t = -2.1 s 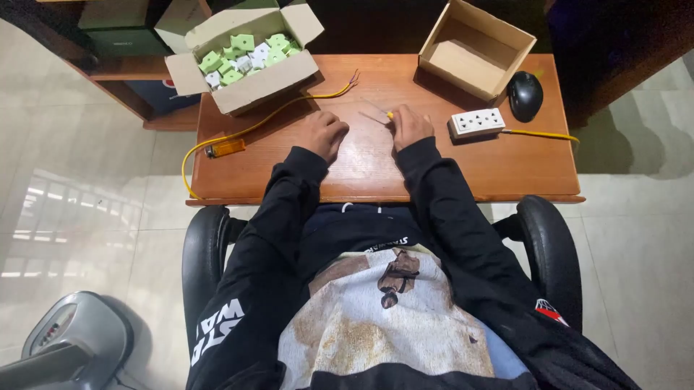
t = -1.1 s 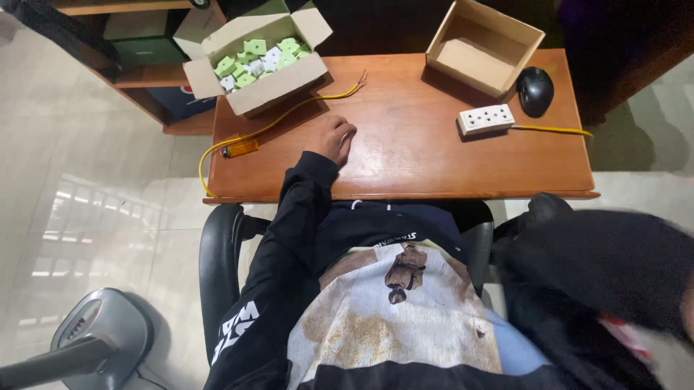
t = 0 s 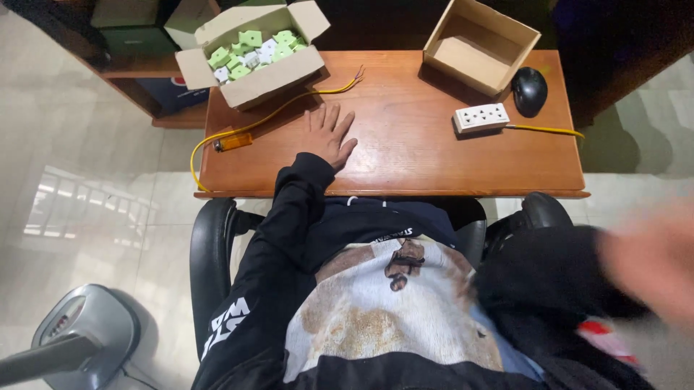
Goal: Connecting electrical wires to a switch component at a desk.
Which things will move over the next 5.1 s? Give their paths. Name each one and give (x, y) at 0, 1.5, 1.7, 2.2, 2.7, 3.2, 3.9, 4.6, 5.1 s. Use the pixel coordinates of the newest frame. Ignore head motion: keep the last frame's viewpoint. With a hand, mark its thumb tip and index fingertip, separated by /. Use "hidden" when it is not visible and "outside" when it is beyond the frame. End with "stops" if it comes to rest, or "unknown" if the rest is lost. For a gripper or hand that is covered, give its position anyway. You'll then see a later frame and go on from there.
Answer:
yellow-handled screwdriver: hidden (409, 104) (409, 108) (401, 118) (402, 117) (404, 121) (400, 123) stops
green plug body: hidden hidden (354, 93) (364, 101) (359, 104) (362, 110) stops
left hand: (357, 140)/(353, 114) (295, 41)/(283, 21) (359, 98)/(358, 92) (372, 111)/(365, 99) (373, 109)/(359, 98) (371, 114)/(362, 109) (372, 122)/(361, 127) (375, 117)/(373, 112) (374, 118)/(367, 115)
right hand: (514, 131)/(515, 115) (420, 100)/(416, 88) (418, 99)/(412, 95) (408, 113)/(401, 107) (410, 112)/(404, 105) (414, 114)/(407, 110) (410, 116)/(404, 110) (410, 116)/(407, 107) (405, 121)/(402, 110)

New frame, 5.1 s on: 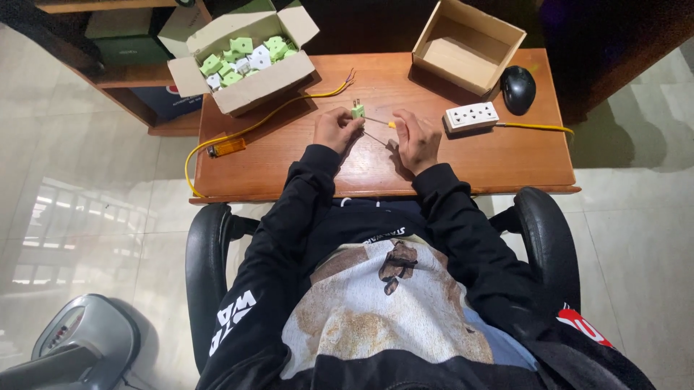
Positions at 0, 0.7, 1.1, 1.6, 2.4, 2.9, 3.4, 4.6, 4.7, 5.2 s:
right hand: (395, 120)/(392, 110) (391, 118)/(397, 119) (400, 116)/(397, 106) (399, 117)/(396, 114) (397, 121)/(395, 102) stops

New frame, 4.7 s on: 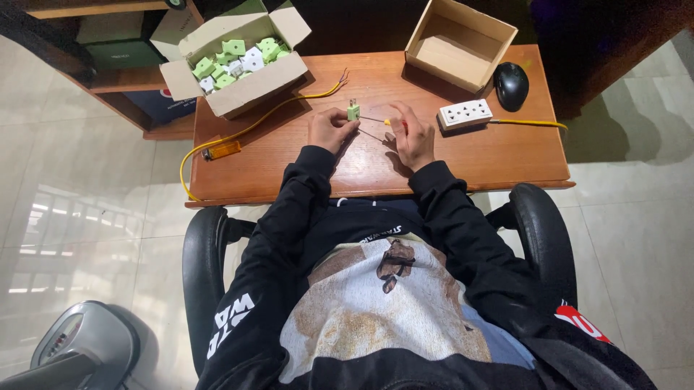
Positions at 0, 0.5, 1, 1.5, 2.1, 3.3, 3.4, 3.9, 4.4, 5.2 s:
left hand: (361, 121)/(352, 113) (360, 121)/(352, 112) (359, 119)/(351, 109) (360, 121)/(353, 111) (362, 117)/(350, 105) (367, 114)/(359, 101) (365, 110)/(357, 96) (363, 111)/(356, 97) (367, 108)/(363, 100) (366, 104)/(361, 99)
right hand: (394, 117)/(390, 100) (395, 116)/(392, 98) (389, 123)/(389, 96) (387, 122)/(390, 98) (386, 117)/(384, 108) (381, 119)/(383, 105) (381, 121)/(383, 104) (387, 118)/(389, 106) (384, 120)/(384, 112) (396, 113)/(394, 108)

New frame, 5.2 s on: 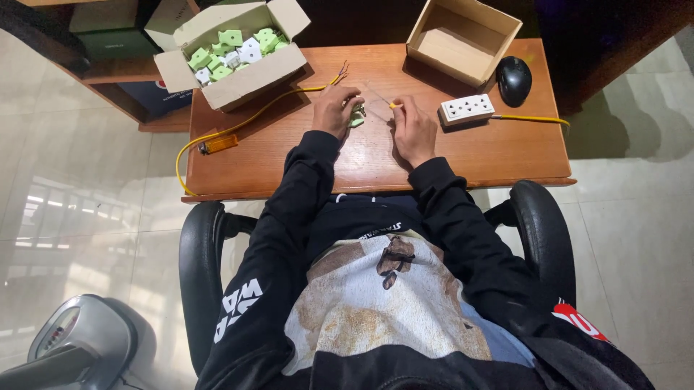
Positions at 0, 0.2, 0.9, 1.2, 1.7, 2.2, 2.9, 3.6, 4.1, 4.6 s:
right hand: (395, 106)/(394, 101) (396, 105)/(392, 104) (395, 107)/(391, 107) (389, 108)/(386, 105) (394, 111)/(398, 88) (399, 104)/(393, 94) (398, 107)/(398, 88) stops

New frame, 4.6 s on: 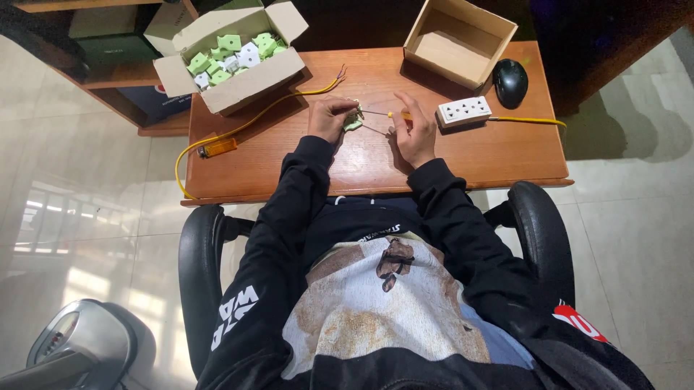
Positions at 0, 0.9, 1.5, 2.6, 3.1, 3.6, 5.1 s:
yellow-handled screwdriver: (390, 115) (403, 103) (408, 102) (389, 112) stops
left hand: (360, 110)/(361, 100) (370, 88)/(371, 74) (363, 112)/(358, 106) (356, 105)/(355, 94) (361, 109)/(355, 92) (359, 110)/(356, 94) (357, 111)/(355, 102)
right hand: (392, 111)/(393, 90) (403, 104)/(406, 87) (406, 101)/(409, 86) (391, 108)/(388, 107) (387, 110)/(384, 111) (391, 108)/(388, 109) (389, 113)/(391, 98)

